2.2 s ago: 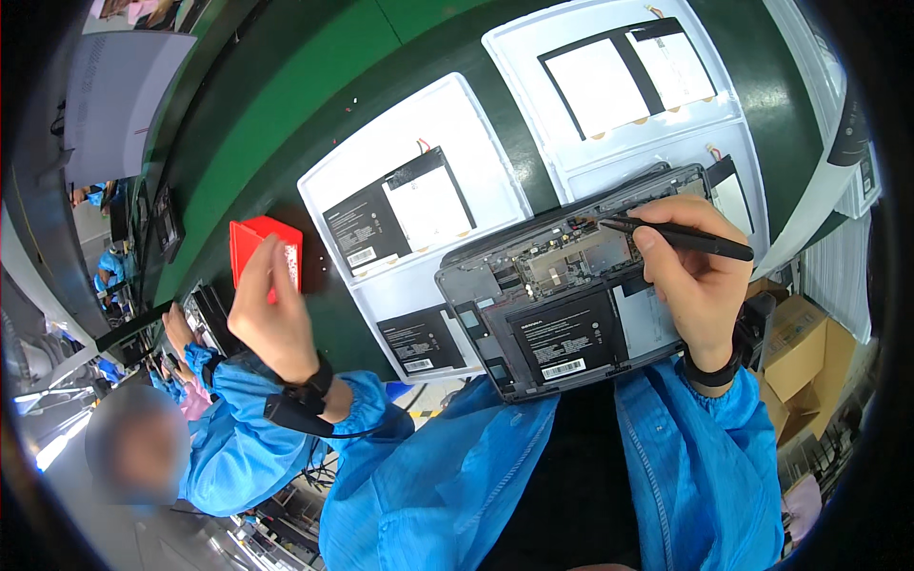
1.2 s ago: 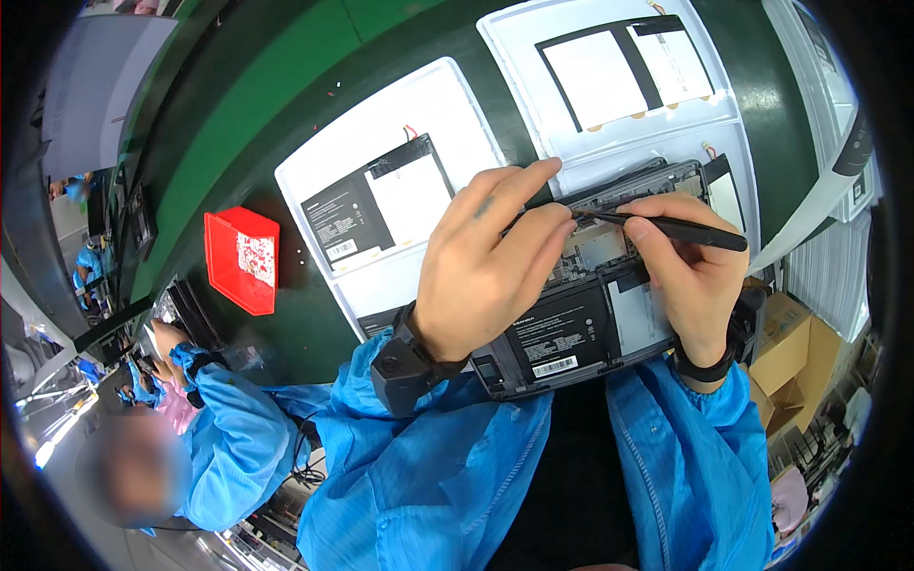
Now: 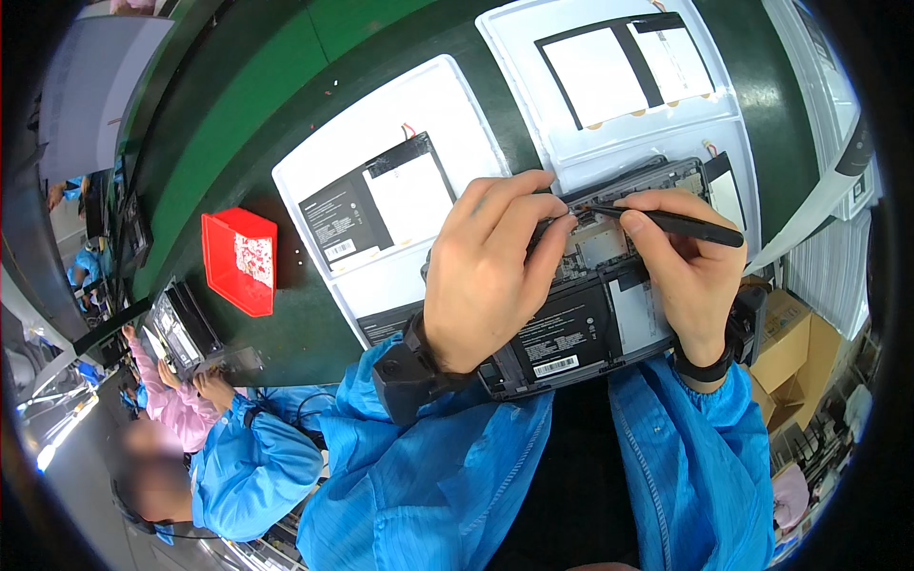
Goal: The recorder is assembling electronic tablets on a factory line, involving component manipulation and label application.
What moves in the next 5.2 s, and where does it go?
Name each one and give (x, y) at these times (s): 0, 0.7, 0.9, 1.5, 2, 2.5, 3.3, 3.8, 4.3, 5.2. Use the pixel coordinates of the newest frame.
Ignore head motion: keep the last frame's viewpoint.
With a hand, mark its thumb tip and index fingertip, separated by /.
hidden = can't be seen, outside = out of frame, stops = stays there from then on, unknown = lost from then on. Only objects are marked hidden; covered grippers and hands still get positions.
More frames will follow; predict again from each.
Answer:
black tweezers: (674, 223) (666, 217) (668, 217) (665, 220) (652, 231) (639, 238) (746, 249) (797, 243) (769, 274) (629, 237)
open black tablet chassis: (574, 281) (574, 281) (574, 281) (574, 281) (574, 281) (574, 281) (577, 274) (525, 174) (292, 24) (292, 24)
left hand: (557, 226)/(552, 209) (543, 242)/(563, 217) (539, 248)/(569, 218) (542, 249)/(568, 214) (541, 250)/(561, 222) (537, 251)/(557, 224) (432, 315)/(416, 283) (350, 218)/(358, 173) (222, 90)/(219, 83) (538, 241)/(541, 224)
right hand: (628, 221)/(628, 200) (620, 217)/(622, 199) (624, 213)/(625, 198) (623, 216)/(625, 195) (610, 231)/(613, 208) (603, 231)/(605, 211) (715, 258)/(720, 226) (807, 273)/(794, 220) (753, 278)/(751, 243) (593, 239)/(595, 219)

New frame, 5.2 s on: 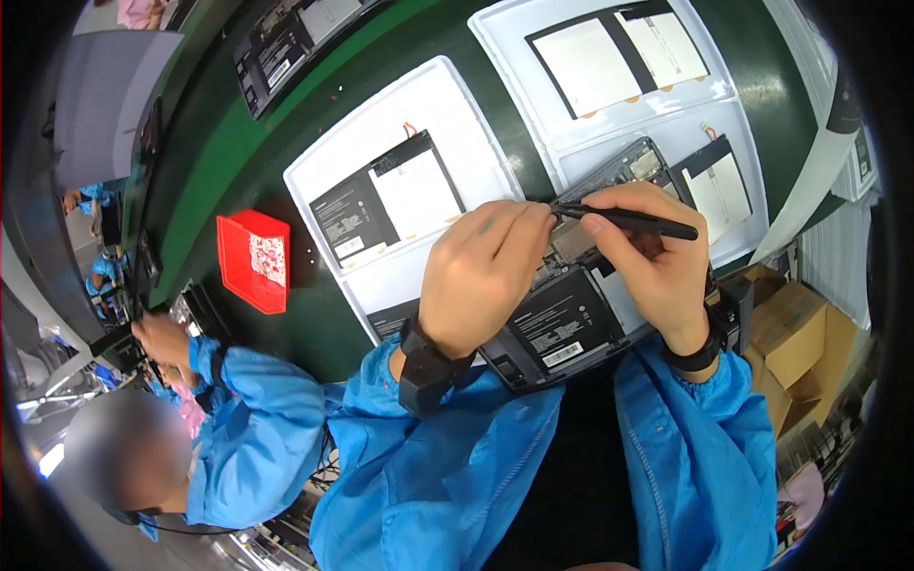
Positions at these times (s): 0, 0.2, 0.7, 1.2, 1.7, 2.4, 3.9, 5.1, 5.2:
black tweezers: (628, 220) (611, 233) (611, 234) (612, 236) (608, 237) (610, 240) (627, 225) (632, 216) (634, 217)
left hand: (539, 229)/(540, 211) (528, 237)/(525, 219) (527, 235)/(530, 221) (529, 237)/(530, 222) (530, 236)/(531, 222) (531, 235)/(533, 223) (478, 235)/(477, 220) (532, 231)/(529, 213) (536, 231)/(530, 216)
right hand: (591, 223)/(593, 204) (578, 236)/(580, 214) (573, 237)/(576, 214) (573, 237)/(575, 214) (571, 240)/(571, 219) (575, 238)/(573, 216) (585, 230)/(586, 208) (596, 220)/(594, 197) (599, 219)/(596, 200)

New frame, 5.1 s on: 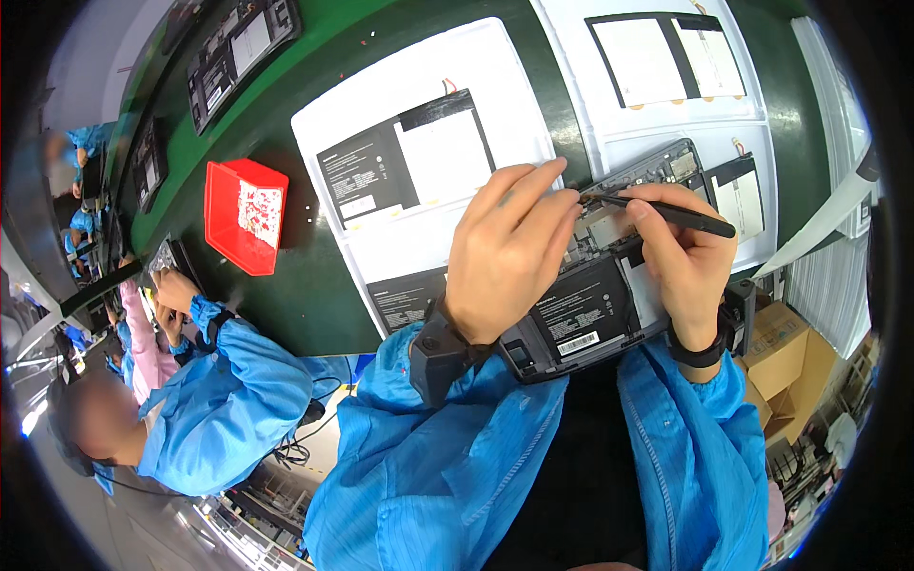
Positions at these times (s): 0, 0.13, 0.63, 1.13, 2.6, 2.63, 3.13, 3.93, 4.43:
black tweezers: (667, 213) (668, 213) (665, 213) (662, 211) (645, 224) (645, 225) (657, 216) (780, 186) hidden
open black tablet chassis: (600, 264) (600, 264) (600, 264) (600, 264) (600, 264) (600, 264) (600, 264) (573, 265) outside
left hand: (564, 213)/(566, 194) (568, 213)/(567, 196) (571, 216)/(568, 201) (564, 211)/(557, 196) (555, 240)/(569, 211) (555, 240)/(568, 212) (487, 247)/(487, 221) (460, 295)/(464, 246) outside
right hand: (632, 211)/(632, 188) (634, 210)/(633, 191) (629, 210)/(629, 191) (626, 210)/(626, 192) (612, 221)/(614, 202) (612, 221)/(613, 202) (622, 211)/(624, 197) (761, 179)/(759, 149) (758, 203)/(755, 187)

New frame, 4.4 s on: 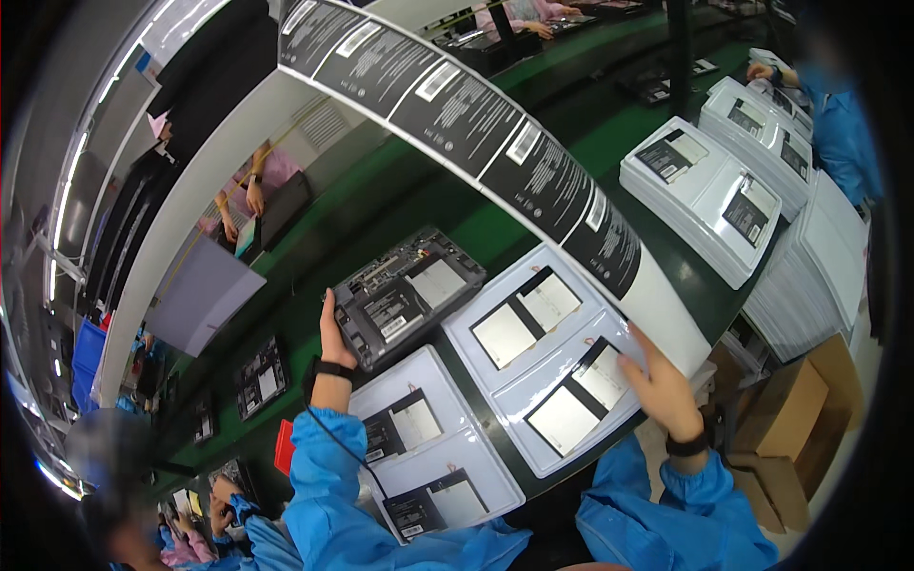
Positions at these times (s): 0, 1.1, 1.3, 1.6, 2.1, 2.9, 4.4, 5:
open black tablet chassis: (404, 297) (385, 286) stops
long strip of black labels: (514, 150) (579, 246) (583, 263) (575, 271) (574, 278) (560, 266) stops
black barcode label: (614, 257) (644, 360) (648, 370) (644, 381) (636, 390) (489, 425) (506, 330) (507, 327)
black barcode label: (587, 228) (621, 310) (624, 331) (622, 347) (623, 357) (570, 309) stops
left hand: (330, 290)/(360, 290) (635, 320)/(656, 292) (638, 339)/(649, 331) (639, 358)/(649, 344) (632, 359)/(648, 353) (508, 433)/(504, 445) (475, 370)/(495, 340) (572, 381)/(550, 313)
right hand: (629, 361)/(632, 350) (695, 409)/(698, 405) (714, 381)/(717, 360) (676, 365)/(679, 352) (678, 374)/(681, 364) (552, 408)/(548, 390) (538, 321)/(544, 322) (584, 450)/(579, 440)

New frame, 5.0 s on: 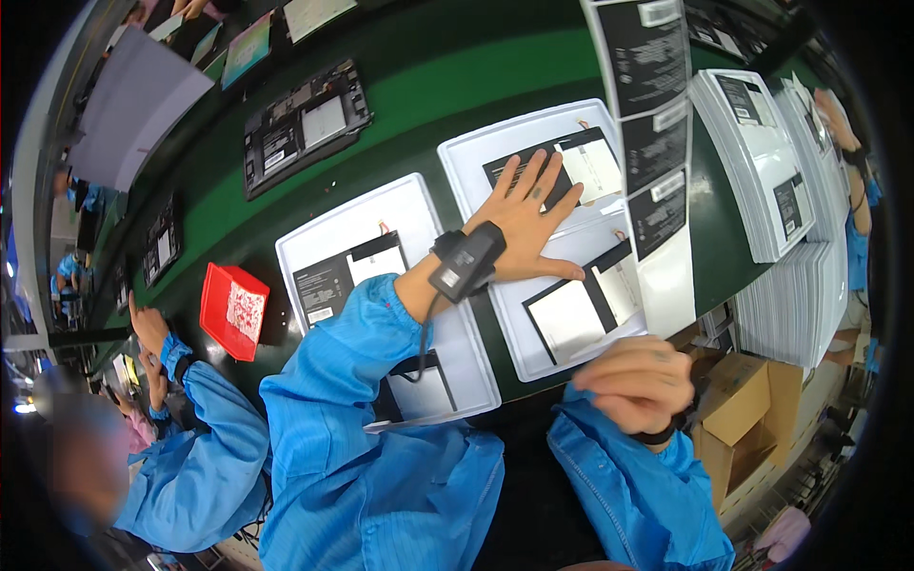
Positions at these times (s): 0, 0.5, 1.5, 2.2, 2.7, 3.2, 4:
long strip of black labels: (654, 150) (637, 125) (641, 199) (641, 199) (641, 199) (641, 199) (734, 166)
black barcode label: (658, 213) (662, 235) (707, 282) (566, 342) (570, 314) (567, 316) (567, 295)
left hand: (579, 270)/(576, 181) (654, 154)/(669, 147) (618, 253)/(586, 196) (537, 372)/(532, 356) (506, 346)/(519, 324) (513, 347)/(539, 325) (597, 376)/(598, 313)
right hand: (601, 375)/(600, 362) (692, 205)/(697, 190) (742, 313)/(739, 297) (596, 338)/(599, 330) (602, 304)/(603, 304) (600, 309)/(600, 309) (672, 267)/(684, 247)

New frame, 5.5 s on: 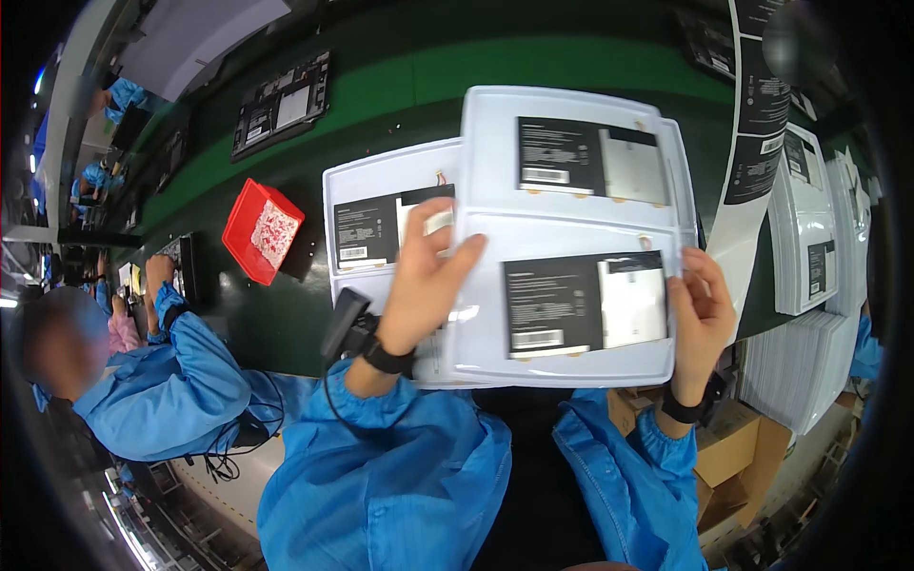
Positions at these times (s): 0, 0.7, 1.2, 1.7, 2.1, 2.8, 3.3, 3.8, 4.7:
long strip of black labels: (753, 150) (761, 173) (759, 216) (669, 186) (715, 232) (692, 222) (702, 205) (702, 217) (678, 206)
black barcode label: (557, 154) (370, 209) stops
black barcode label: (550, 305) (397, 330) (397, 330) (397, 330) (397, 330) hidden hidden hidden hidden
white tray holding two batteries: (567, 231) (415, 270) (406, 268) (393, 273) (402, 256) (439, 261) stops
left hand: (478, 240)/(460, 209) (336, 305)/(324, 288) (331, 313)/(323, 296) (319, 322)/(313, 312) (337, 346)/(324, 340) (744, 258)/(743, 243) (715, 285)/(724, 286) (706, 300)/(717, 302) (686, 264)/(701, 269)
right hand: (673, 282)/(680, 261) (766, 265)/(780, 245) (739, 338)/(742, 330) (704, 331)/(706, 328) (716, 322)/(712, 314) (681, 381)/(681, 381) (729, 361)/(743, 348) (719, 353)/(732, 347) (705, 336)/(717, 327)

